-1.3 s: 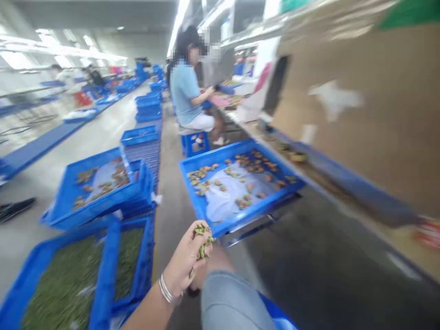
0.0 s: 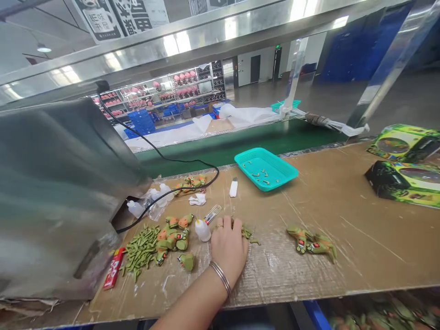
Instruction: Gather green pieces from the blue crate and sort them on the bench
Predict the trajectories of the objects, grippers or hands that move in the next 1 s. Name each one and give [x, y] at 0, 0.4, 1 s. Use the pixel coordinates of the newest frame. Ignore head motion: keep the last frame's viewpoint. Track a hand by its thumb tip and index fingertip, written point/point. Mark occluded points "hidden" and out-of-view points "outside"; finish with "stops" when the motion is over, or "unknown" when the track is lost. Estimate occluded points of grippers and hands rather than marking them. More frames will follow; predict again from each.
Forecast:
handful of small green pieces: [245, 235] [249, 237] [215, 240]
left hand: [245, 234]/[243, 228] [253, 242]/[245, 226] [115, 298]/[120, 284]

